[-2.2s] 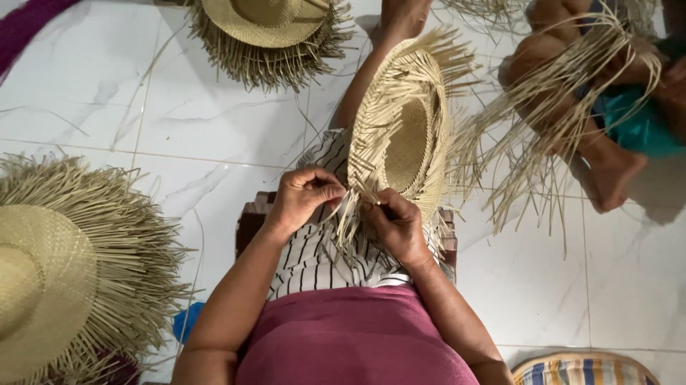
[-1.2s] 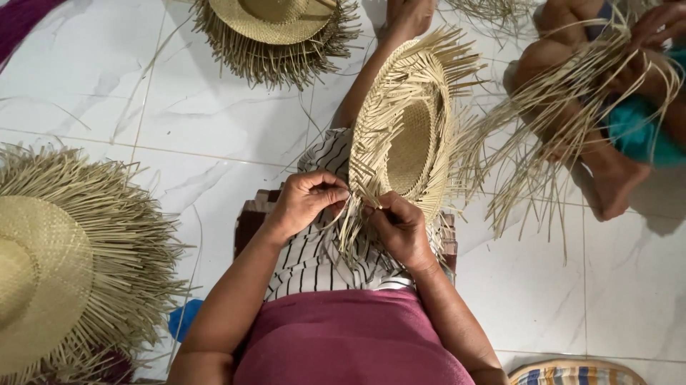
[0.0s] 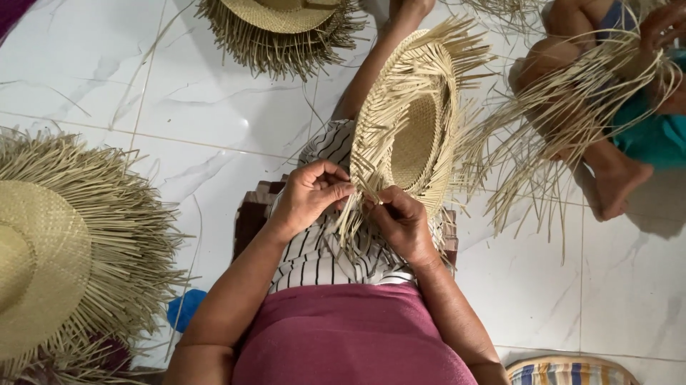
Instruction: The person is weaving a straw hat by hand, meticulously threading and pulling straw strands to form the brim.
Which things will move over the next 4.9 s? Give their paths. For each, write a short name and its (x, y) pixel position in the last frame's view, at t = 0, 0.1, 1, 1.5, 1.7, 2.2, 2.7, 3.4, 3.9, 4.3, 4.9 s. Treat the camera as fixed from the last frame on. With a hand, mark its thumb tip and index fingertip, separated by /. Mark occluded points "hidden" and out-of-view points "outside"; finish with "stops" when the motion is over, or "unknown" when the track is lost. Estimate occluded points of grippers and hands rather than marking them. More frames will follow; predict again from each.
left hand: (352, 187)/(346, 177) (356, 188)/(344, 175) (348, 177)/(348, 182) (343, 185)/(351, 183) (342, 187)/(350, 178) (351, 184)/(349, 174) (358, 184)/(351, 180) (345, 190)/(358, 185) (348, 194)/(362, 195) (347, 181)/(356, 162) (341, 173)/(330, 145)
right hand: (368, 207)/(371, 205) (368, 208)/(367, 202) (377, 212)/(356, 189) (407, 223)/(394, 205) (383, 211)/(368, 196) (373, 204)/(361, 193) (380, 209)/(367, 198) (383, 216)/(367, 200) (387, 209)/(374, 205) (369, 196)/(364, 190) (351, 186)/(359, 179)

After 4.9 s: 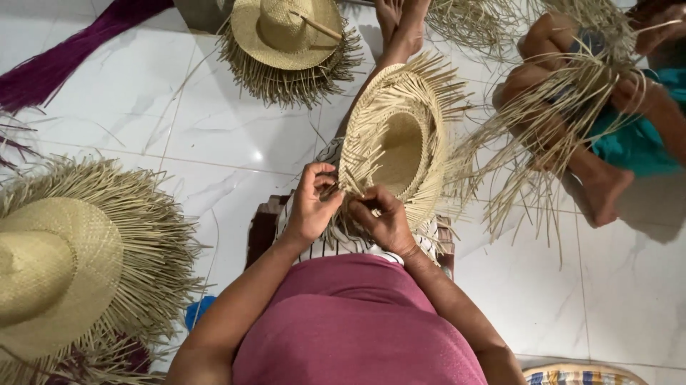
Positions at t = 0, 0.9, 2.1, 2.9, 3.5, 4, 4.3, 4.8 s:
left hand: (342, 195)/(332, 170) (354, 200)/(351, 178) (356, 201)/(353, 179) (366, 197)/(359, 184) (352, 190)/(349, 192) (355, 182)/(351, 184) (350, 172)/(342, 173) (344, 164)/(343, 188)
right hand: (351, 207)/(359, 200) (352, 203)/(363, 202) (380, 197)/(377, 190) stops

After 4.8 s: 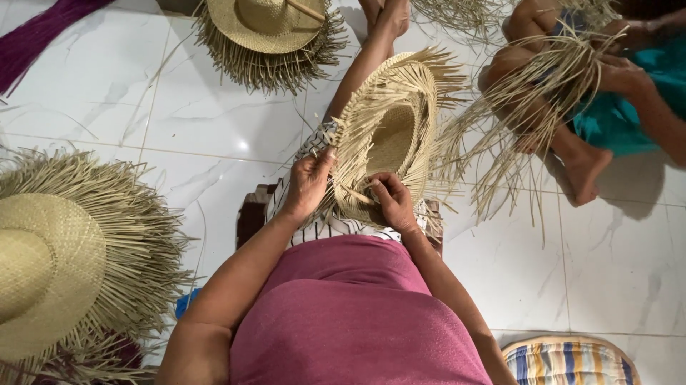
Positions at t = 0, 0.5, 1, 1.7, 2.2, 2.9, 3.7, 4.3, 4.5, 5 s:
left hand: (333, 151)/(332, 176) (343, 183)/(338, 175) (336, 180)/(336, 179) (336, 178)/(335, 178) (336, 180)/(337, 178) (342, 169)/(341, 164) (341, 161)/(342, 157) (341, 157)/(343, 158) (337, 157)/(339, 163) (340, 149)/(341, 156)

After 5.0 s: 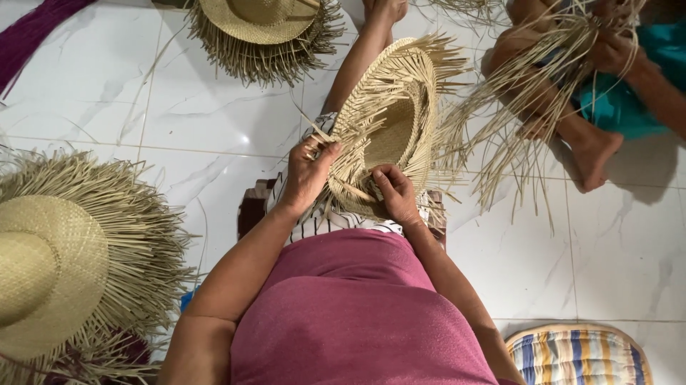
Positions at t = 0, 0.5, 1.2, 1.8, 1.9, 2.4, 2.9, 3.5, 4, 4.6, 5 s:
left hand: (338, 144)/(339, 150) (346, 138)/(343, 140) (346, 132)/(344, 137) (351, 133)/(344, 134) (353, 127)/(344, 128) (346, 120)/(341, 130) (351, 104)/(349, 110) (338, 142)/(337, 141) (333, 134)/(336, 143) (344, 125)/(341, 131) (344, 125)/(343, 132)
right hand: (375, 175)/(370, 173) (375, 174)/(371, 173) (376, 174)/(372, 173) (375, 174)/(371, 173) (375, 173)/(371, 173) (375, 173)/(371, 172) (378, 171)/(374, 170) (375, 171)/(370, 160) stops

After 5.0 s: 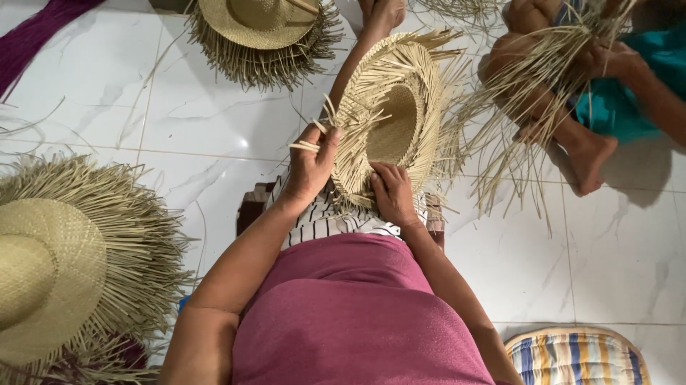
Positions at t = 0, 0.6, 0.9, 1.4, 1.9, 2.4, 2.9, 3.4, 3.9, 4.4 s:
partly woven straw hat: (387, 119) (389, 118) (388, 120) (389, 120) (386, 122) (404, 118) (379, 134) (380, 144) (389, 128) (386, 120)
left hand: (342, 130)/(341, 137) (335, 120)/(335, 126) (346, 128)/(343, 130) (344, 120)/(345, 135) (346, 112)/(342, 131) (340, 147)/(347, 114) (327, 161)/(327, 147) (334, 165)/(330, 158) (335, 185)/(333, 194) (333, 194)/(334, 203)
right hand: (371, 175)/(368, 163) (371, 175)/(367, 163) (371, 176)/(367, 163) (370, 176)/(368, 163) (369, 177)/(367, 165) (407, 141)/(399, 141) (373, 170)/(370, 165) (356, 201)/(351, 183) (354, 199)/(350, 195) (354, 207)/(346, 198)

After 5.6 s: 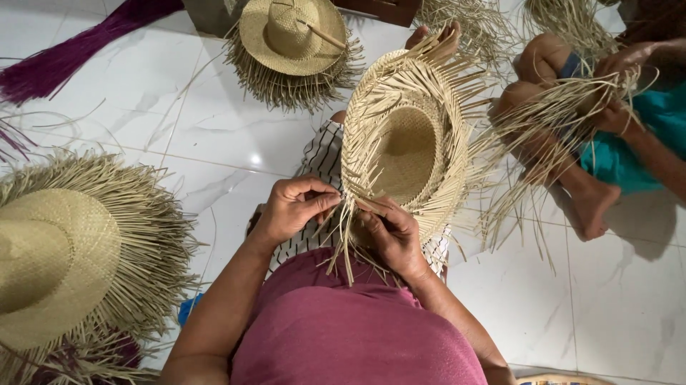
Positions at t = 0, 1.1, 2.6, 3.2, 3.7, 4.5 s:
left hand: (337, 199)/(336, 196) (338, 195)/(337, 188) (339, 184)/(339, 180) (342, 190)/(336, 184) (340, 189)/(340, 184) (344, 195)/(341, 186)

